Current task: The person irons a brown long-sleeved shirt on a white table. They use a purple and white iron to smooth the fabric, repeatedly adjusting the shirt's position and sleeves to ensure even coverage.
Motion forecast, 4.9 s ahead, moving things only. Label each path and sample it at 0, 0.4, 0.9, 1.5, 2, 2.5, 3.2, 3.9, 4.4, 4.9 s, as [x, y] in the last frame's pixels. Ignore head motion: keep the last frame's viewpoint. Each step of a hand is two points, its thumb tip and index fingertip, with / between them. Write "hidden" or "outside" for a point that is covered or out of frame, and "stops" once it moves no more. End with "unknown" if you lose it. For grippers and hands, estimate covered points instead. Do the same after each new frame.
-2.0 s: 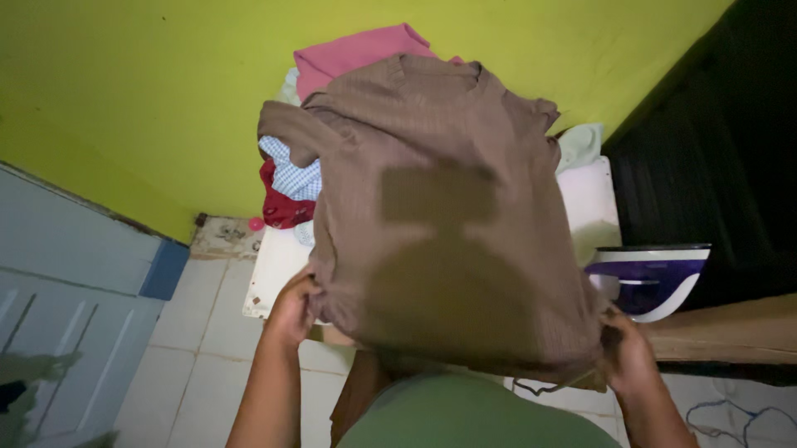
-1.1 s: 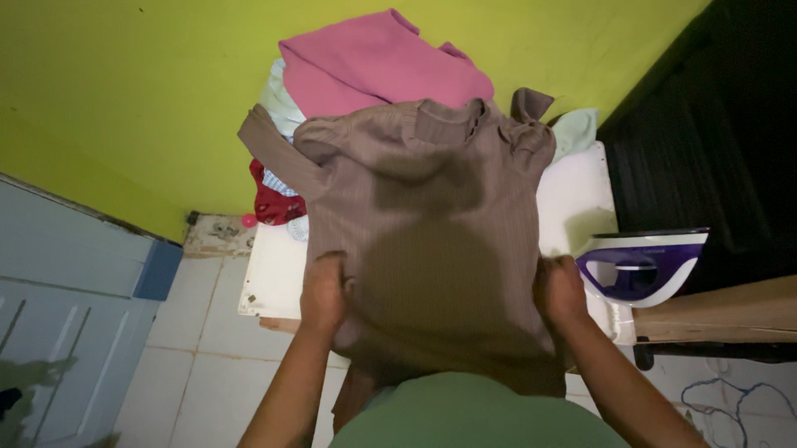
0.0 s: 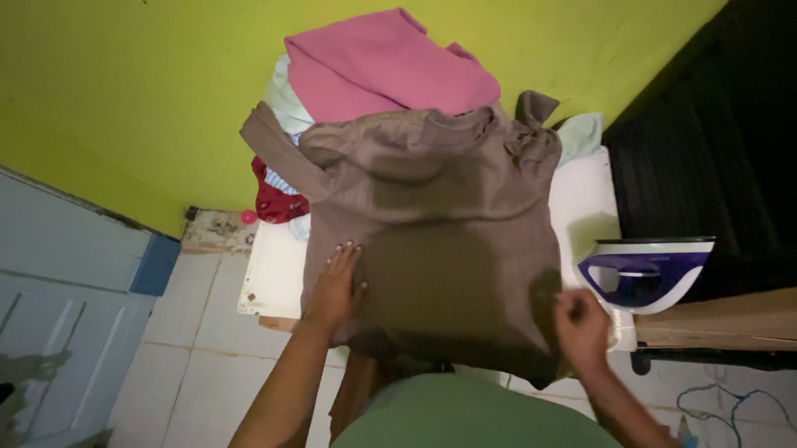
brown long-sleeved shirt: [430, 236] [415, 223] stops
purple and white iron: [645, 273] [630, 264] [525, 249] [302, 294] [323, 300] [316, 299] [315, 285] [312, 269] [308, 274] [319, 280]
left hand: [362, 286]/[356, 247] [308, 278]/[283, 263] [300, 282]/[295, 276] [297, 299]/[264, 262] [301, 302]/[263, 260] [301, 303]/[265, 262] [305, 302]/[266, 261] [303, 304]/[284, 257] [308, 305]/[305, 264] [306, 308]/[304, 266]
right hand: [563, 300]/[563, 299] [609, 285]/[619, 281] [547, 257]/[550, 244] [317, 284]/[315, 273] [342, 294]/[346, 278] [335, 293]/[341, 282] [331, 274]/[336, 262] [325, 253]/[335, 252] [322, 259]/[334, 261] [333, 268]/[344, 260]

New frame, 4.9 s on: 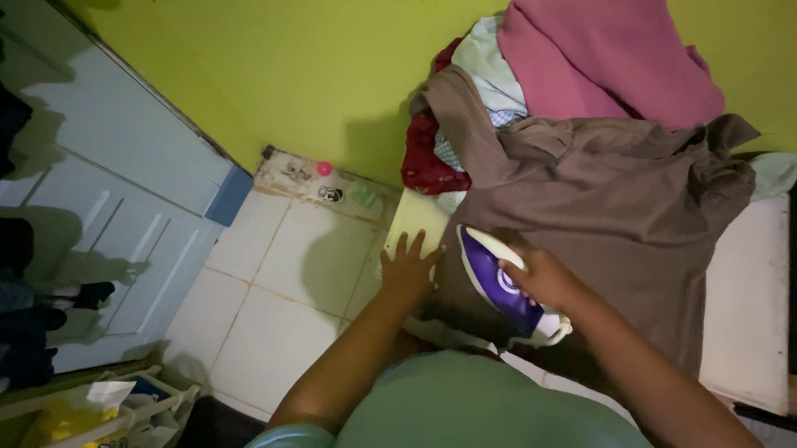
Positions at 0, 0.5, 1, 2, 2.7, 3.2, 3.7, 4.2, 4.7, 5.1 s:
purple and white iron: [506, 281] [516, 290] [529, 290] [564, 303] [586, 304] [619, 308] [655, 321] [679, 327] [710, 326] [711, 341]
right hand: [500, 265]/[502, 256] [512, 271]/[516, 245] [531, 272]/[537, 250] [565, 286]/[573, 258] [589, 283]/[596, 263] [628, 289]/[629, 272] [665, 300]/[663, 292] [696, 308]/[697, 313] [735, 306]/[727, 312] [738, 321]/[731, 332]

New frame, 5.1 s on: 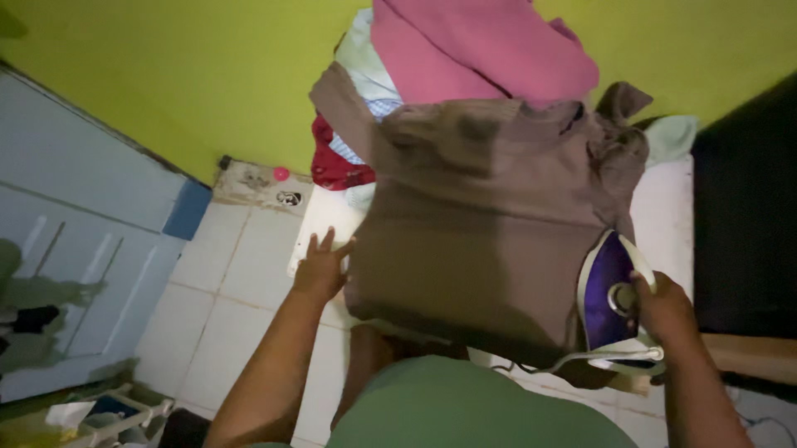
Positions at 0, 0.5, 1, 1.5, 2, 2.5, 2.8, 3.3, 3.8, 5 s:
purple and white iron: [615, 296] [444, 282] [384, 272] [399, 280] [432, 278] [477, 279] [496, 281] [522, 279] [519, 290] [592, 297]
left hand: [348, 281]/[355, 240] [351, 279]/[355, 239] [349, 277]/[355, 237] [350, 280]/[354, 237] [347, 277]/[353, 236] [348, 277]/[354, 237] [343, 279]/[353, 239] [344, 281]/[353, 238] [473, 283]/[478, 245] [472, 281]/[476, 242]
right hand: [634, 274]/[634, 286] [447, 268]/[455, 255] [376, 255]/[392, 247] [394, 265]/[408, 232] [427, 262]/[442, 231] [476, 262]/[491, 241] [494, 261]/[510, 240] [528, 256]/[534, 256] [529, 281]/[540, 248] [608, 282]/[614, 252]

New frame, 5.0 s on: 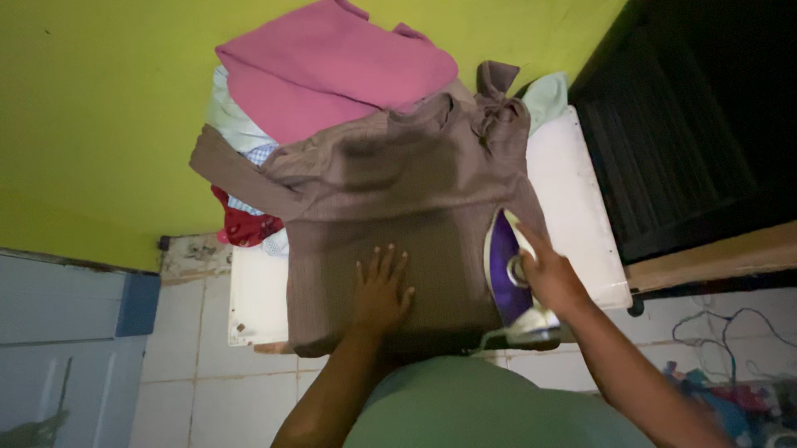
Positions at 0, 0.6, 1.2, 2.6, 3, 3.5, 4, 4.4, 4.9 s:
purple and white iron: [514, 271] [540, 268] [544, 243] [514, 281] [525, 274] [522, 263] [377, 302] [353, 311] [353, 298]
left hand: [412, 291]/[404, 253] [413, 289]/[404, 251] [415, 283]/[410, 246] [366, 306]/[345, 259] [367, 304]/[346, 258] [356, 307]/[337, 264] [309, 344]/[270, 290] [311, 345]/[275, 287] [318, 340]/[272, 286]
right hand: [521, 253]/[520, 223] [550, 249]/[549, 221] [538, 227]/[563, 198] [503, 286]/[542, 284] [510, 274]/[535, 256] [509, 254]/[552, 260] [366, 316]/[397, 287] [346, 328]/[368, 297] [347, 316]/[381, 292]

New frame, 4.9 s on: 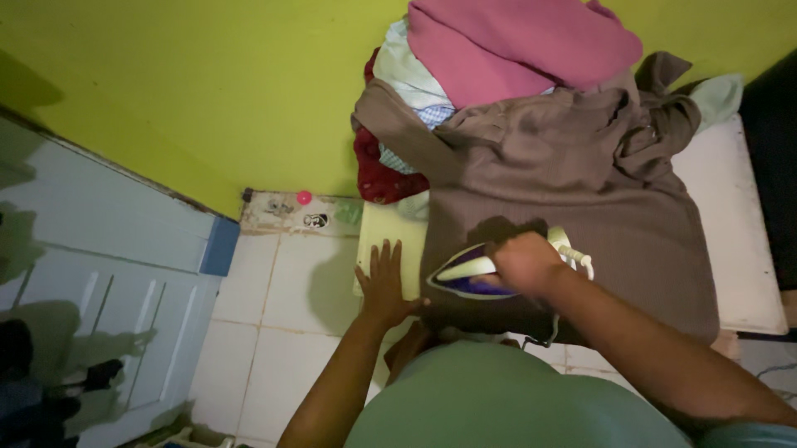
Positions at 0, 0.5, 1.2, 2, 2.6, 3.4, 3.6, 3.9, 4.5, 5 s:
purple and white iron: [483, 270] [480, 259] [490, 238] [532, 268] [523, 301] [607, 307] [578, 300] [517, 292] [548, 267] [595, 249]
left hand: [429, 305]/[394, 244] [427, 309]/[393, 246] [426, 311]/[397, 248] [456, 301]/[447, 244] [444, 276]/[450, 235] [439, 314]/[449, 237] [442, 313]/[450, 236] [441, 313]/[450, 235] [442, 312]/[441, 228] [442, 310]/[442, 228]
right hand: [477, 286]/[511, 271] [475, 266]/[500, 250] [474, 235]/[509, 228] [520, 268]/[556, 261] [515, 315]/[555, 313] [607, 319]/[652, 332] [579, 313]/[627, 320] [509, 308]/[551, 302] [540, 281]/[584, 276] [584, 247]/[626, 260]

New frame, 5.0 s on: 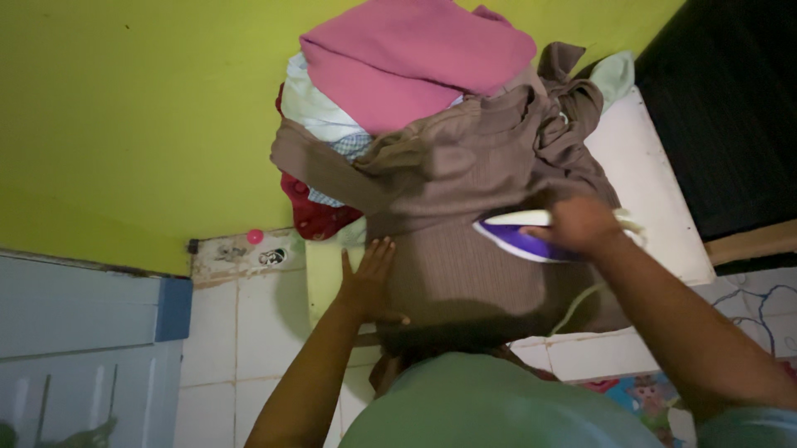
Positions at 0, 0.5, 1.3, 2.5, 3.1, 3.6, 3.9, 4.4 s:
purple and white iron: [536, 235] [466, 250] [522, 294] [616, 209] [589, 261] [588, 270] [599, 210] [594, 263]
left hand: [405, 327]/[390, 245] [407, 321]/[391, 241] [392, 305]/[390, 238] [497, 267]/[486, 226] [498, 278]/[485, 224] [496, 300]/[485, 224] stops
right hand: [524, 236]/[565, 240] [454, 258]/[483, 242] [515, 312]/[547, 290] [599, 203]/[629, 200] [583, 269]/[618, 266] [583, 275]/[620, 272] [582, 203]/[619, 204] [589, 266]/[630, 267]

